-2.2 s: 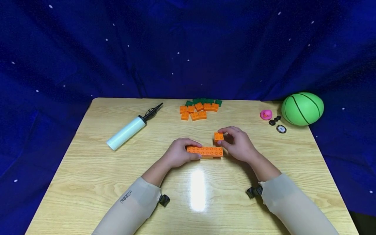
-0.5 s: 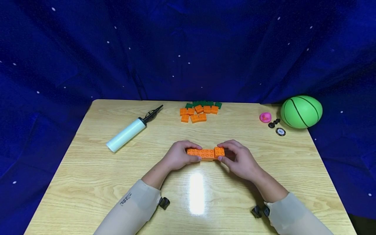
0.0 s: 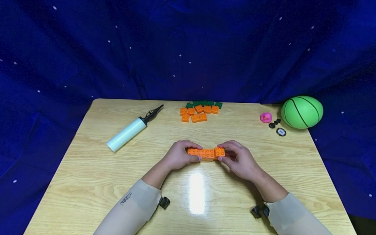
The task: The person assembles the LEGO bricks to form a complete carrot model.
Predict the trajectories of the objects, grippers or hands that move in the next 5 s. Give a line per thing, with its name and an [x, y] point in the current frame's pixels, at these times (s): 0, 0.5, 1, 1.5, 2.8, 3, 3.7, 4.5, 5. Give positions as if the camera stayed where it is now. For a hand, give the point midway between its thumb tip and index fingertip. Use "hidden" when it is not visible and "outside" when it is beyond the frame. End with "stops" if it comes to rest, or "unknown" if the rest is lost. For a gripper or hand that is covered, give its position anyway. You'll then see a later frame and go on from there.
right hand: [219, 151] [219, 152] [219, 152] [217, 151] [214, 128] [213, 126] [208, 120] stops

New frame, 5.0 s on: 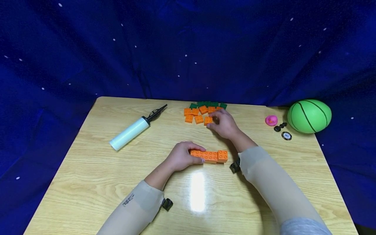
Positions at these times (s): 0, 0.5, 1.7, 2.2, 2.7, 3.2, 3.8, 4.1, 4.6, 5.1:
orange square brick: [209, 121] [211, 126] [214, 138] [214, 146] [213, 153] stops
right hand: [210, 121] [212, 125] [214, 137] [214, 145] [214, 152] stops

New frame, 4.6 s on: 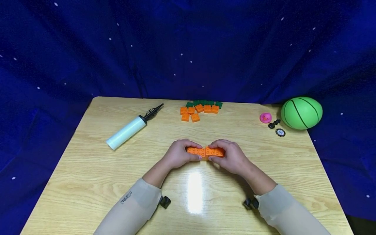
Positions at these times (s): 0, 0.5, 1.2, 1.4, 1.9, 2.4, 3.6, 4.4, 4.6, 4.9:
orange square brick: [185, 117] [185, 117] [185, 117] [185, 117] [185, 117] [185, 117] [186, 122] [189, 126] [190, 127] [191, 132]
left hand: [204, 151] [203, 150] [193, 133] [192, 129] [189, 121] [188, 117] [189, 122] [192, 126] [193, 127] [194, 132]

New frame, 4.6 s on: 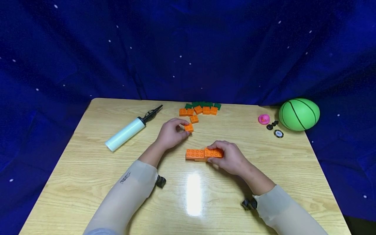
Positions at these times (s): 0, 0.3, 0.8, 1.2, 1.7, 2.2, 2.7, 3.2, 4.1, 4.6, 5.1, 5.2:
orange square brick: [189, 129] [190, 133] [193, 139] [196, 146] [199, 151] stops
left hand: [192, 129] [193, 133] [195, 139] [198, 145] [201, 151] [202, 151] [203, 151] [203, 151] [203, 149] [200, 136] [198, 126] [198, 125]

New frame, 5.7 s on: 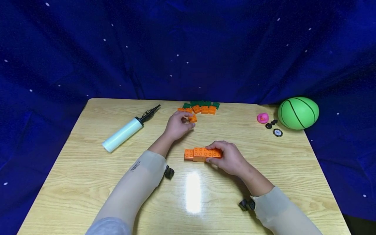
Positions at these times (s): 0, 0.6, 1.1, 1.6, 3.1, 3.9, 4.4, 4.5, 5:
orange square brick: [193, 119] [192, 119] [192, 121] [192, 122] [194, 131] [190, 138] [188, 145] [187, 146] [189, 151]
left hand: [196, 120] [196, 118] [195, 121] [195, 122] [198, 130] [195, 137] [192, 144] [191, 145] [192, 150]

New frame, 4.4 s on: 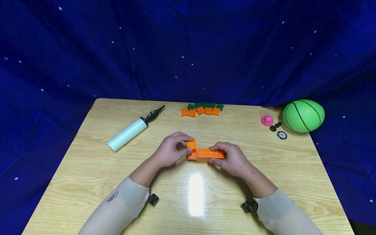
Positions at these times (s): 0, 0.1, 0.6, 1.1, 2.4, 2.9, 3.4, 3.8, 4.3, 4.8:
left hand: [195, 144] [195, 146] [196, 151] [196, 151] [197, 152] [196, 146] [193, 127] [192, 119] [191, 114] [188, 112]

